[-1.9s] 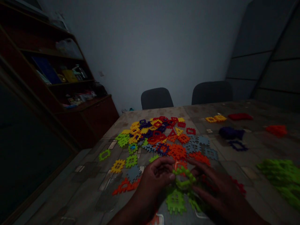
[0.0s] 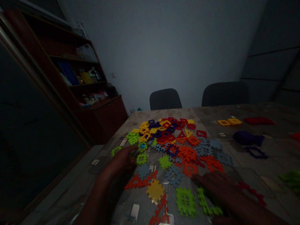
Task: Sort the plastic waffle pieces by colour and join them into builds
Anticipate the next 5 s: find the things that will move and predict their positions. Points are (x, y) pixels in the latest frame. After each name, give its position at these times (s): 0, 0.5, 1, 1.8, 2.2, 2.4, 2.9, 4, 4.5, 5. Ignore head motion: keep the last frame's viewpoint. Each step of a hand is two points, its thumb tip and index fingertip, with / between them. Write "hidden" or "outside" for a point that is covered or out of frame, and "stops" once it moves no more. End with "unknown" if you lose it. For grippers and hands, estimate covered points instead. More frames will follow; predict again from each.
green square frame piece: (209, 203) (208, 203) (209, 202) (209, 201) (209, 201) (209, 201) (208, 201) hidden hidden (202, 198)
green window-grid piece: (186, 201) (186, 201) (186, 201) (190, 206) (190, 206) (191, 206) (190, 208) stops
green window-grid piece: (142, 159) (142, 157) (186, 199) (189, 202) (190, 203) (191, 203) (191, 205) (185, 202) stops
left hand: (134, 161)/(138, 149) (140, 163)/(144, 151) (182, 217)/(189, 188) outside/(196, 191) outside/(199, 185) outside/(201, 186) outside/(198, 186) (171, 218)/(171, 202) outside/(180, 190) outside/(180, 194)
right hand: (220, 218)/(193, 179) (219, 217)/(192, 178) (224, 216)/(197, 179) (223, 217)/(195, 178) (224, 216)/(195, 177) (224, 215)/(195, 178) (224, 215)/(195, 177) (196, 209)/(179, 182) (202, 219)/(177, 180) (210, 200)/(196, 170)

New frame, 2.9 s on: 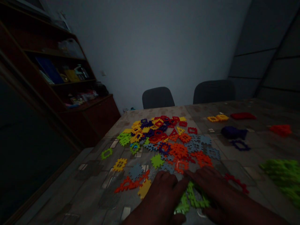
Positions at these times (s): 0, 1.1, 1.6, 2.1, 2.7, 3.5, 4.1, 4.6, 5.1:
green square frame piece: (197, 194) hidden hidden (195, 193) (197, 194) (191, 198) (178, 204) (198, 195) (197, 194)
left hand: outside/(189, 182) (163, 217)/(163, 201) outside/(172, 188) outside/(172, 191) (180, 223)/(182, 184) (172, 212)/(178, 179) (157, 208)/(165, 181) (174, 203)/(179, 187) (178, 215)/(181, 185)
right hand: (213, 206)/(186, 174) (188, 204)/(171, 180) (193, 213)/(169, 178) (200, 194)/(186, 167) (205, 203)/(184, 172) (192, 191)/(178, 170) (180, 193)/(166, 179) (210, 201)/(187, 168) (204, 203)/(187, 170)

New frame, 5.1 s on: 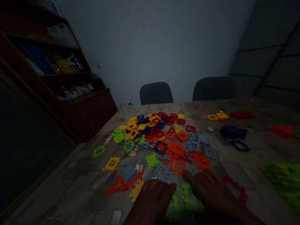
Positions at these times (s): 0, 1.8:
green square frame piece: (193, 199) outside
green window-grid piece: (173, 204) (238, 198)
left hand: (171, 217)/(176, 186) (229, 217)/(236, 175)

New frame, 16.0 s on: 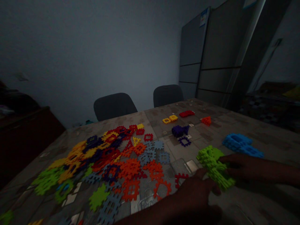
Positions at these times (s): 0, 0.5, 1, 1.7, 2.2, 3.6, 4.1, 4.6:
green waffle build: (215, 166) (216, 166) (217, 166) (218, 166) (217, 166) (195, 178) stops
left hand: outside/(221, 195) (201, 201)/(212, 191) (203, 185)/(211, 174) (202, 197)/(213, 189) (201, 194)/(211, 190) (48, 195)/(53, 192) outside/(53, 223) outside

